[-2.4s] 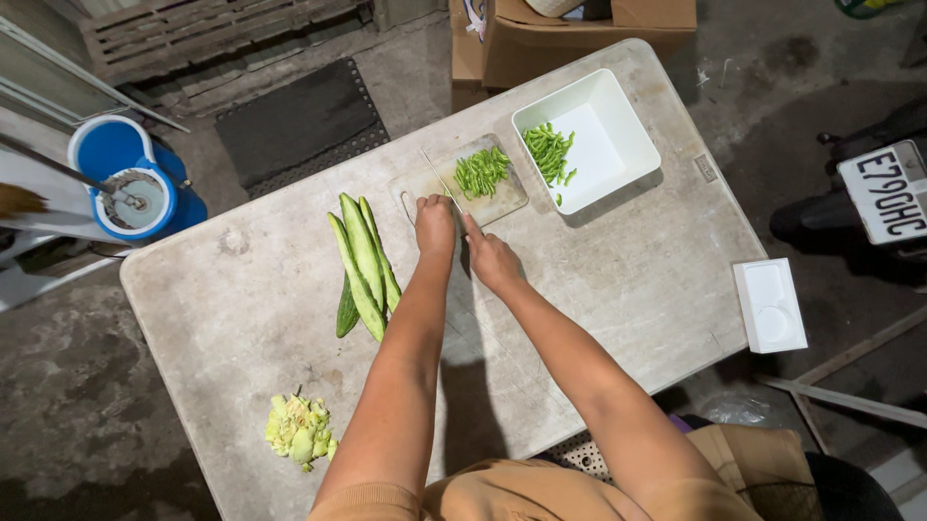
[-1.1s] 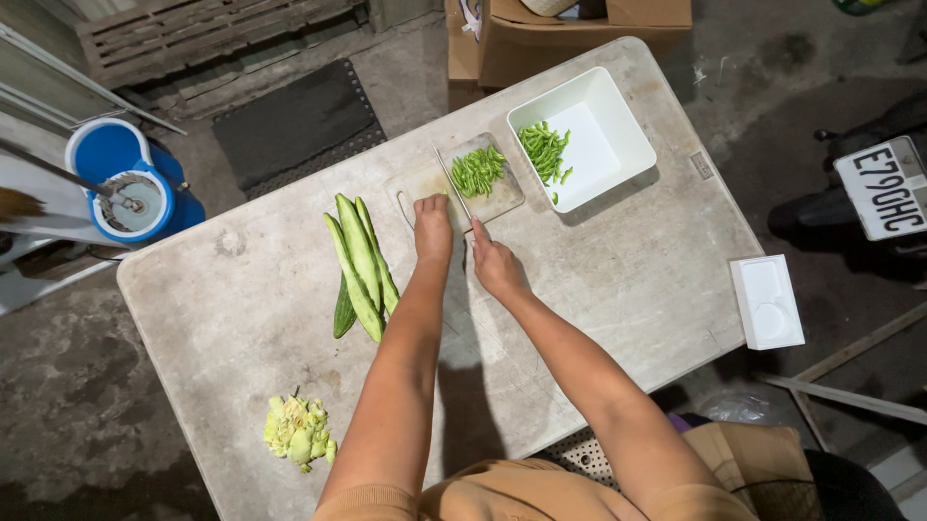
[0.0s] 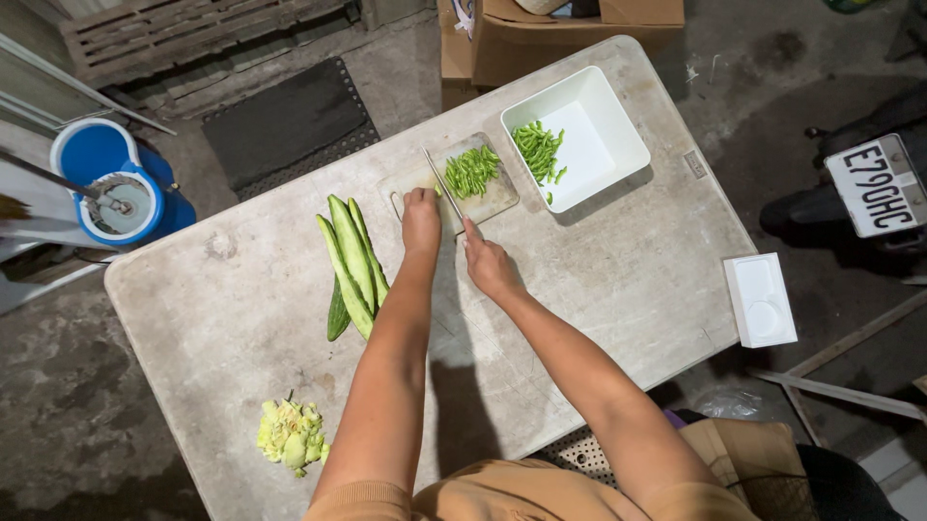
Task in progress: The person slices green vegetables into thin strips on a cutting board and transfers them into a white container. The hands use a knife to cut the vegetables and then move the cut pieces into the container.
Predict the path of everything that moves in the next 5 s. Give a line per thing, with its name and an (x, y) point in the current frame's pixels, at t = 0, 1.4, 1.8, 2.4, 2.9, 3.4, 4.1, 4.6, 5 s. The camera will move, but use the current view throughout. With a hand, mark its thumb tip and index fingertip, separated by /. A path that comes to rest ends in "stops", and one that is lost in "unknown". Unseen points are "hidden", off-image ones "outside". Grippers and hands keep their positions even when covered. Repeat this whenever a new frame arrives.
left hand: (433, 198)/(437, 191) (439, 201)/(441, 196) (437, 201)/(441, 194) (436, 203)/(439, 195) (437, 201)/(441, 194) (436, 201)/(439, 195) (434, 199)/(435, 197) (425, 179)/(425, 165) (432, 166)/(435, 160)
right hand: (464, 245)/(464, 217) (459, 243)/(456, 214) (461, 244)/(460, 217) (460, 248)/(459, 220) (459, 248)/(459, 221) (460, 243)/(457, 216) (467, 242)/(465, 215) (466, 236)/(476, 212) (468, 229)/(461, 245)

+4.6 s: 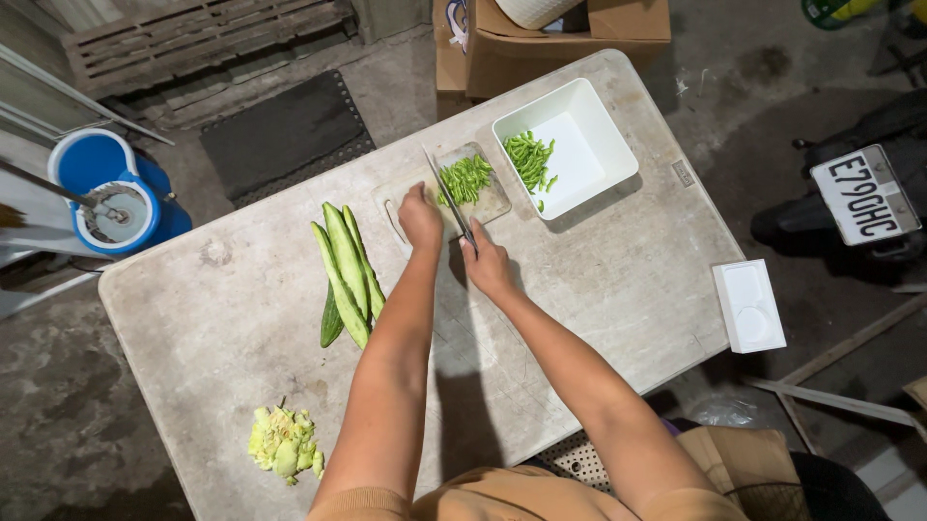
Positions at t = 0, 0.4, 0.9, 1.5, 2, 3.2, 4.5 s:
kitchen knife with dark handle: (456, 214) (455, 224) (470, 217) (464, 221) (463, 225) (463, 229) (513, 190)
small bunch of green vegetable strips: hidden hidden hidden (438, 188) (437, 190) (437, 186) (509, 145)
left hand: (422, 185)/(422, 172) (428, 173)/(432, 166) (439, 187)/(422, 176) (446, 189)/(428, 174) (443, 190)/(432, 173) (444, 186)/(430, 167) (507, 142)/(509, 129)
right hand: (463, 241)/(472, 218) (465, 234)/(457, 251) (474, 240)/(480, 238) (471, 246)/(478, 246) (471, 249)/(478, 250) (471, 248)/(470, 256) (508, 217)/(504, 226)

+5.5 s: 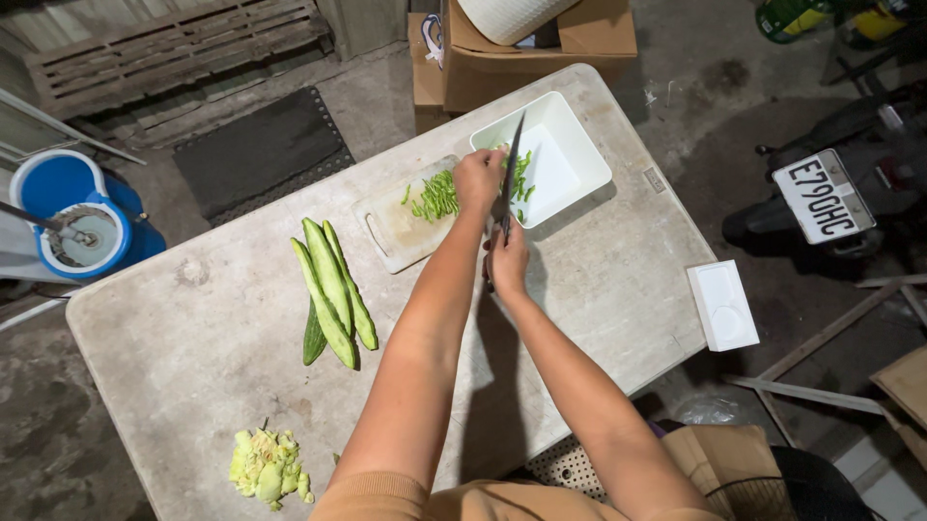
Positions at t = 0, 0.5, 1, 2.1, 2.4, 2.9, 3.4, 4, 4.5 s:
kitchen knife with dark handle: (505, 198) (458, 226) (447, 236) (444, 243) (446, 242) (455, 216) (495, 197) (522, 197) (525, 195)
small bunch of green vegetable strips: hidden hidden (421, 202) (420, 200) (419, 200) (437, 173) (483, 145) (513, 149) (518, 160)
left hand: (502, 149)/(499, 160) (399, 179)/(397, 181) (427, 200)/(412, 193) (428, 196)/(410, 188) (425, 189)/(416, 184) (443, 163)/(434, 154) (491, 137)/(480, 127) (516, 142)/(507, 128) (517, 154)/(514, 134)
right hand: (497, 230)/(502, 217) (460, 252)/(460, 249) (453, 262)/(458, 254) (453, 264)/(449, 262) (451, 259)/(447, 267) (461, 238)/(455, 237) (494, 220)/(489, 219) (520, 218)/(513, 228) (521, 215)/(514, 224)

